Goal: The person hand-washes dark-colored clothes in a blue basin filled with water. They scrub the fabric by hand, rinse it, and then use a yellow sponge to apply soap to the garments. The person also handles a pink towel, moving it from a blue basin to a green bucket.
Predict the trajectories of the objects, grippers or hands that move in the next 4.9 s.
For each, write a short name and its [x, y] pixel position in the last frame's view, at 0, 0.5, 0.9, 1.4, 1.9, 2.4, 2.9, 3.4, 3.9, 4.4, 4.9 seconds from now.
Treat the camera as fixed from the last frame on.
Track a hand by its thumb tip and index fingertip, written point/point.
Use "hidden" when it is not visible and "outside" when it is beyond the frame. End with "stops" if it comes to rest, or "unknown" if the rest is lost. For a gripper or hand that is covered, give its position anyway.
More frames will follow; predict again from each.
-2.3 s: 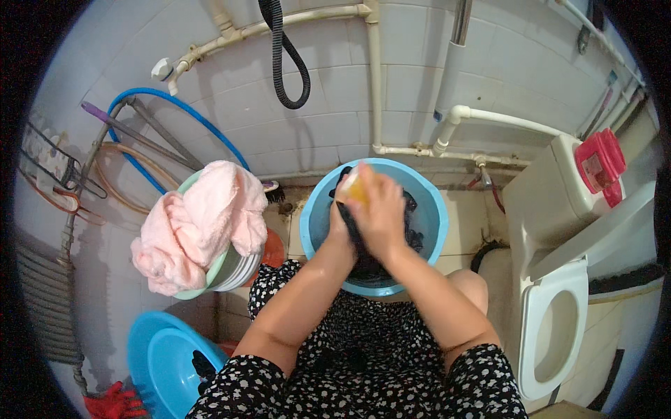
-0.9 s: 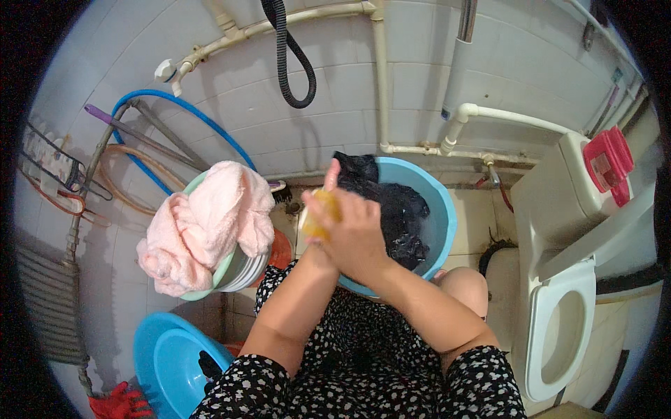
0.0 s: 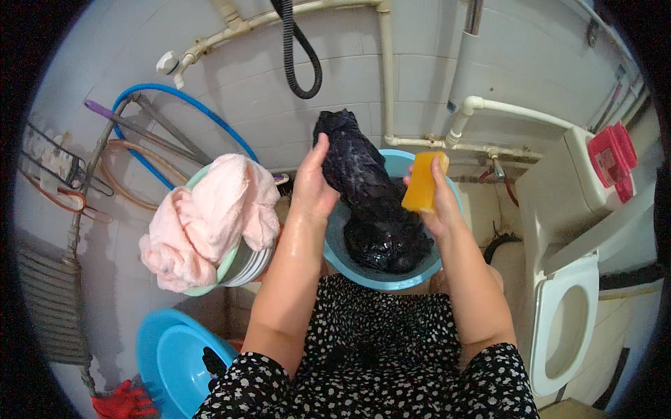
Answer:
dark wet garment: [369, 194] [367, 170] [385, 177] [409, 180] [355, 187] [389, 207] [378, 201] [375, 209] [373, 209] [348, 194] [401, 194]
yellow soap bar: [424, 181] [400, 182] [455, 157] [480, 152] [421, 204] [405, 154] [413, 160] [389, 169] [411, 173] [357, 207] [357, 207]
left hand: [324, 136]/[346, 131] [301, 141]/[346, 119] [346, 173]/[342, 154] [365, 234]/[361, 217] [306, 154]/[333, 139] [367, 178]/[389, 167] [358, 165]/[377, 161] [353, 166]/[376, 164] [346, 164]/[363, 159] [331, 154]/[329, 144] [398, 199]/[413, 202]
right hand: [433, 160]/[415, 163] [403, 171]/[396, 157] [470, 146]/[462, 131] [494, 144]/[483, 116] [425, 180]/[428, 163] [386, 160]/[397, 140] [420, 154]/[398, 156] [372, 172]/[390, 144] [400, 173]/[418, 156] [401, 181]/[395, 184] [430, 155]/[416, 157]

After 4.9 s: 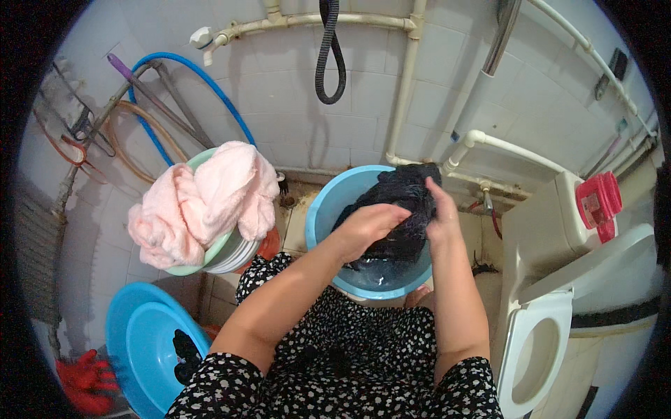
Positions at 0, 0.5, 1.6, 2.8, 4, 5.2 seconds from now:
dark wet garment: [396, 209] [371, 206] [373, 200] [375, 225] [375, 238] [366, 220]
left hand: [393, 212]/[406, 218] [306, 154]/[342, 149] [374, 180]/[382, 183] [389, 190]/[382, 206] [358, 235]/[357, 225] [388, 205]/[383, 197]
right hand: [429, 178]/[414, 177] [417, 195]/[389, 197] [375, 206]/[390, 189] [397, 194]/[385, 195] [383, 214]/[378, 215] [393, 193]/[396, 187]

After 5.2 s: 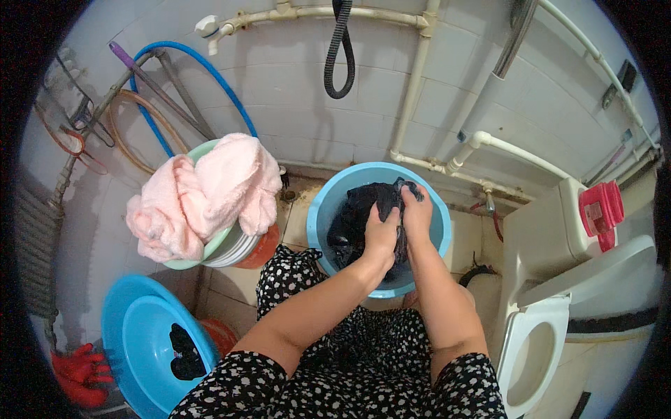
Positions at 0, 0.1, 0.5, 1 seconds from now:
dark wet garment: [369, 218] [359, 214] [393, 221] [392, 209]
left hand: [392, 204]/[387, 195] [383, 201]/[387, 194] [397, 195]/[396, 188] [386, 180]/[380, 176]
right hand: [398, 192]/[400, 186] [385, 202]/[392, 190] [430, 177]/[423, 178] [418, 193]/[426, 181]

